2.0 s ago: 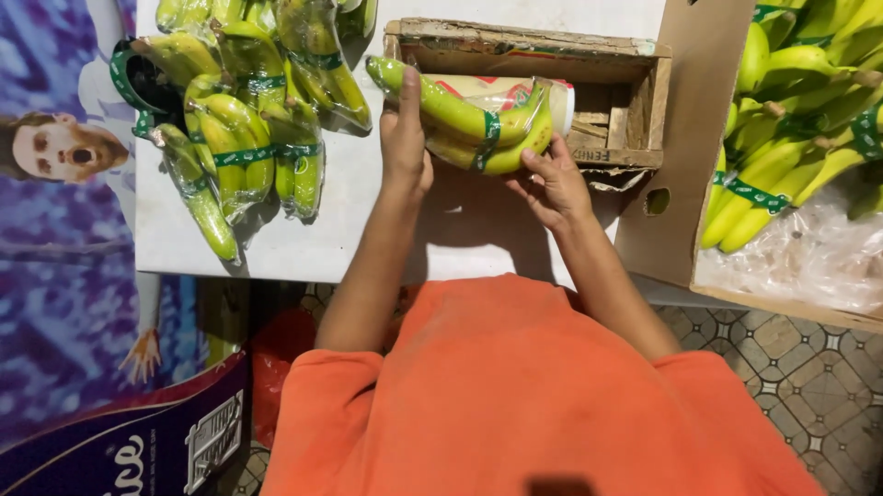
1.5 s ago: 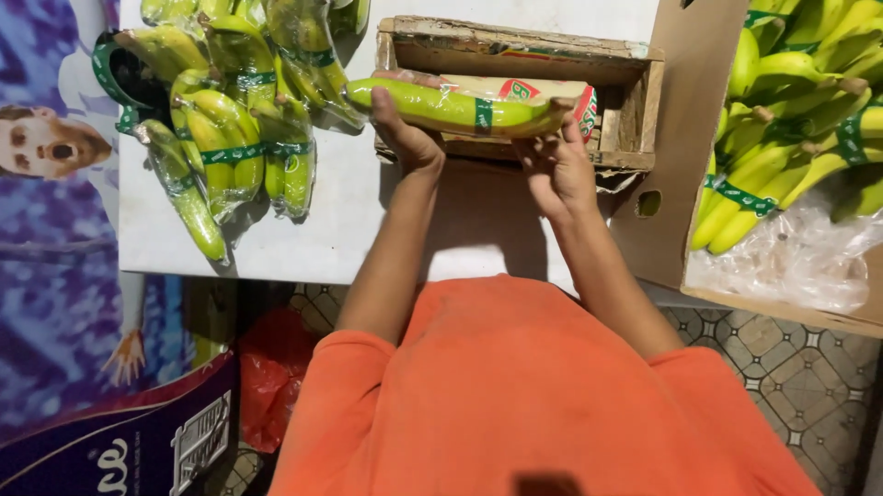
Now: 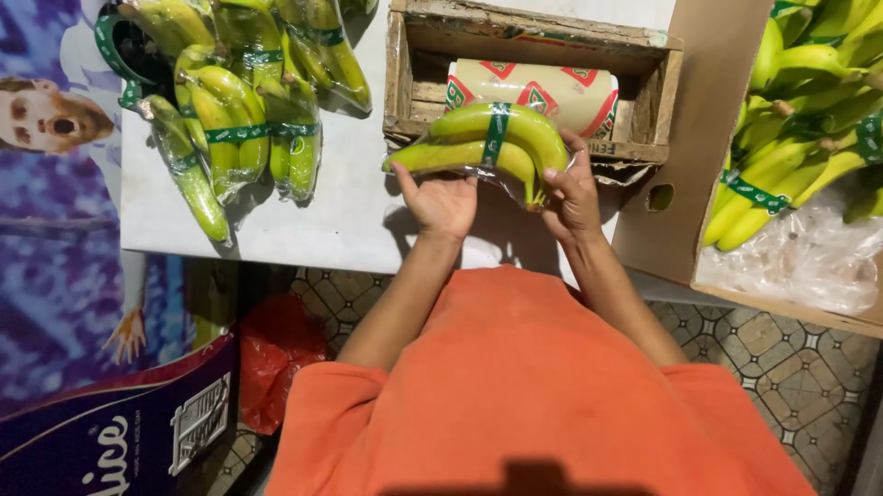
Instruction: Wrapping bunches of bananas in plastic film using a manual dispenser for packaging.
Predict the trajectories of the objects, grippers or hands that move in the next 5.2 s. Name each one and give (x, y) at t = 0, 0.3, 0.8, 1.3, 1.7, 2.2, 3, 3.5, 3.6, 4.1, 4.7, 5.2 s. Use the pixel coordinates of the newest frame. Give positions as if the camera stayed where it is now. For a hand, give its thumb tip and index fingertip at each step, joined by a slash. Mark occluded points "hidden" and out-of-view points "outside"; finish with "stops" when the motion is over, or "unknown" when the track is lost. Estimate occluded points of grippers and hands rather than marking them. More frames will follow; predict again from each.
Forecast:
banana bunch with green tape band: (490, 145) (489, 168) (493, 183) (484, 186) (481, 188) (479, 191) (466, 183) (449, 186) (437, 192) (441, 233) (477, 178) (507, 141)
green and clear utility knife: hidden hidden (584, 276) (562, 236) (607, 200) (496, 135) (584, 144) (631, 155) (628, 154) (563, 199) (567, 220) (570, 237)
left hand: (387, 156)/(437, 142) (412, 162)/(453, 162) (462, 151)/(475, 165) (456, 163)/(463, 172) (453, 170)/(467, 173) (449, 173)/(464, 173) (449, 183)/(457, 180) (431, 194)/(437, 185) (421, 201)/(427, 191) (422, 242)/(428, 216) (448, 196)/(438, 167) (480, 157)/(497, 152)
right hand: (544, 174)/(565, 134) (540, 193)/(561, 153) (542, 218)/(556, 171) (571, 261)/(580, 234) (630, 240)/(627, 209) (530, 142)/(535, 128) (633, 154)/(621, 145) (687, 160)/(678, 171) (686, 158)/(671, 163) (598, 227)/(599, 216) (535, 235)/(549, 203) (498, 152)/(497, 190)

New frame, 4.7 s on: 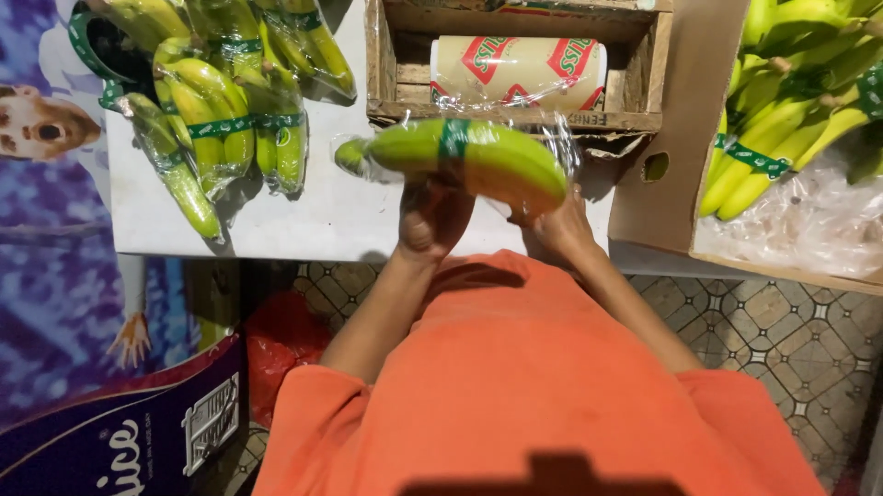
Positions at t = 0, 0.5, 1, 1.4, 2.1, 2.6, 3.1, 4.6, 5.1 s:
banana bunch with green tape band: (466, 157) (495, 118) (529, 103) (540, 125) (525, 162) (513, 188) (519, 186) (588, 168) (595, 157)
left hand: (437, 178)/(425, 148) (468, 135)/(486, 130) (524, 195)/(522, 206) (528, 142)/(529, 129) (548, 78)/(528, 87) (549, 86)/(534, 83) (576, 134)/(572, 131) (562, 115)/(561, 124) (585, 130)/(583, 126)
right hand: (533, 217)/(545, 183) (486, 129)/(490, 171) (536, 122)/(532, 142) (542, 150)/(526, 139) (508, 177)/(508, 178) (518, 204)/(517, 193) (528, 197)/(532, 195) (614, 162)/(560, 145) (632, 147)/(579, 123)

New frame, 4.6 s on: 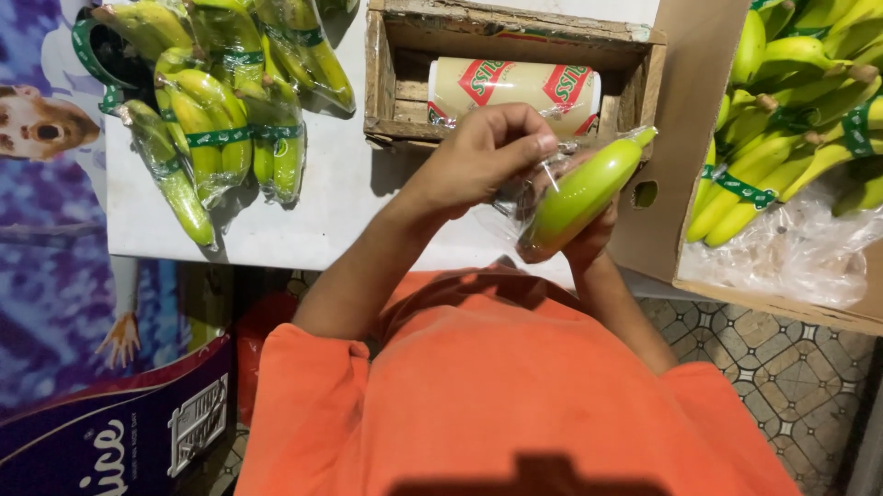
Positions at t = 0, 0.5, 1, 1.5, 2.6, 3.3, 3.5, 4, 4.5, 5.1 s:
banana bunch with green tape band: (579, 196) (587, 185) (609, 171) (619, 172) (604, 163) (599, 123) (601, 121) (629, 118) (621, 127) (624, 124)
left hand: (555, 144)/(554, 152) (578, 159)/(576, 155) (578, 165)/(577, 171) (586, 131)/(587, 153) (571, 147)/(562, 149) (579, 129)/(559, 131) (584, 129)/(575, 136) (611, 141)/(591, 151) (561, 114)/(551, 125) (600, 96)/(595, 112)
right hand: (605, 192)/(554, 171) (623, 177)/(573, 150) (651, 158)/(602, 126) (646, 165)/(599, 133) (593, 142)/(577, 132) (552, 176)/(601, 128) (556, 184)/(605, 129) (582, 186)/(635, 133) (574, 190)/(629, 140) (574, 189)/(640, 142)

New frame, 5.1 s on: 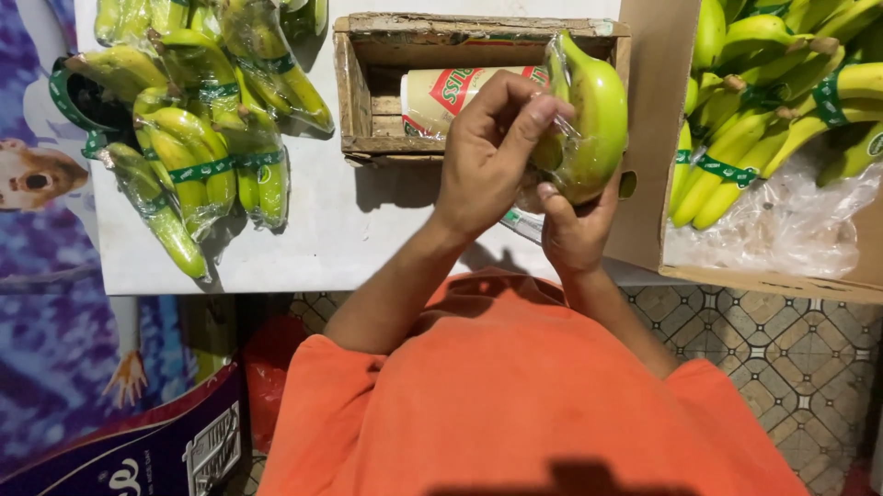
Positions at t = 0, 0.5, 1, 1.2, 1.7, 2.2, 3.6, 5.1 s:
banana bunch with green tape band: (582, 124) (600, 118) (606, 115) (608, 114) (602, 114) (590, 118) (599, 138) (568, 160)
left hand: (547, 102)/(546, 117) (524, 84)/(521, 107) (553, 103)/(531, 126) (554, 101)/(546, 107) (604, 149)/(583, 144) (571, 122)/(561, 129) (579, 109)/(570, 101) (520, 94)/(513, 102)
right hand: (546, 190)/(606, 138) (579, 171)/(614, 127) (577, 181)/(606, 132) (575, 180)/(603, 127) (582, 166)/(602, 125) (563, 188)/(594, 147) (580, 202)/(595, 133) (570, 221)/(599, 161)

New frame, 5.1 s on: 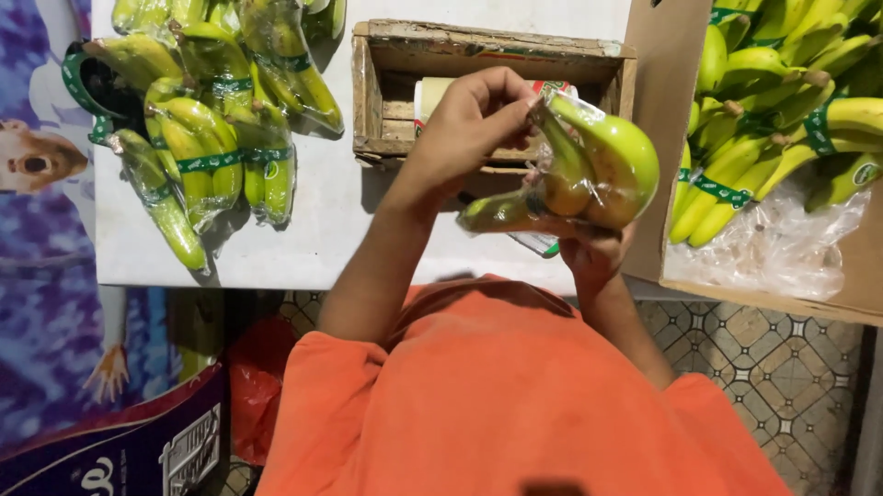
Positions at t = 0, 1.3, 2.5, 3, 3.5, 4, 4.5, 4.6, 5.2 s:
banana bunch with green tape band: (579, 168) (575, 228) (566, 190) (590, 194) (595, 206) (602, 190) (620, 109) (619, 108) (625, 119)
left hand: (541, 101)/(532, 108) (577, 203)/(586, 185) (546, 156)/(520, 163) (554, 126)/(547, 117) (567, 122)/(574, 99) (562, 141)/(579, 127) (514, 146)/(532, 105) (504, 138)/(523, 102) (516, 161)/(507, 138)
right hand: (576, 229)/(606, 173) (604, 229)/(584, 173) (597, 223)/(574, 161) (573, 177)/(544, 174) (552, 206)/(545, 223) (576, 179)/(553, 183) (686, 114)/(649, 97) (695, 113)/(650, 91) (668, 125)/(626, 87)

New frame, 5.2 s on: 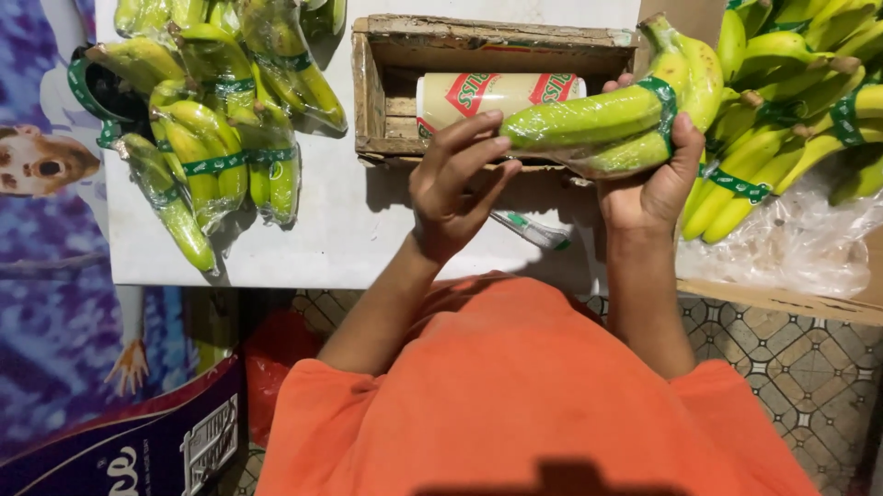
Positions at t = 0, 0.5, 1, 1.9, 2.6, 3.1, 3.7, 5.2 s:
banana bunch with green tape band: (635, 113) (614, 113) (642, 137) (634, 135) (630, 143) (635, 144) (660, 157) (620, 166)
left hand: (517, 163)/(507, 140) (464, 142)/(465, 144) (398, 96)/(397, 101) (511, 196)/(497, 184) (516, 214)/(494, 187) (482, 180)/(482, 184) (498, 169)/(491, 177) (484, 202)/(483, 208)
right hand: (681, 120)/(637, 79) (664, 124)/(628, 87) (692, 143)/(661, 107) (685, 142)/(656, 105) (683, 154)/(656, 108) (679, 160)/(657, 110) (700, 183)/(690, 123) (671, 168)/(632, 122)

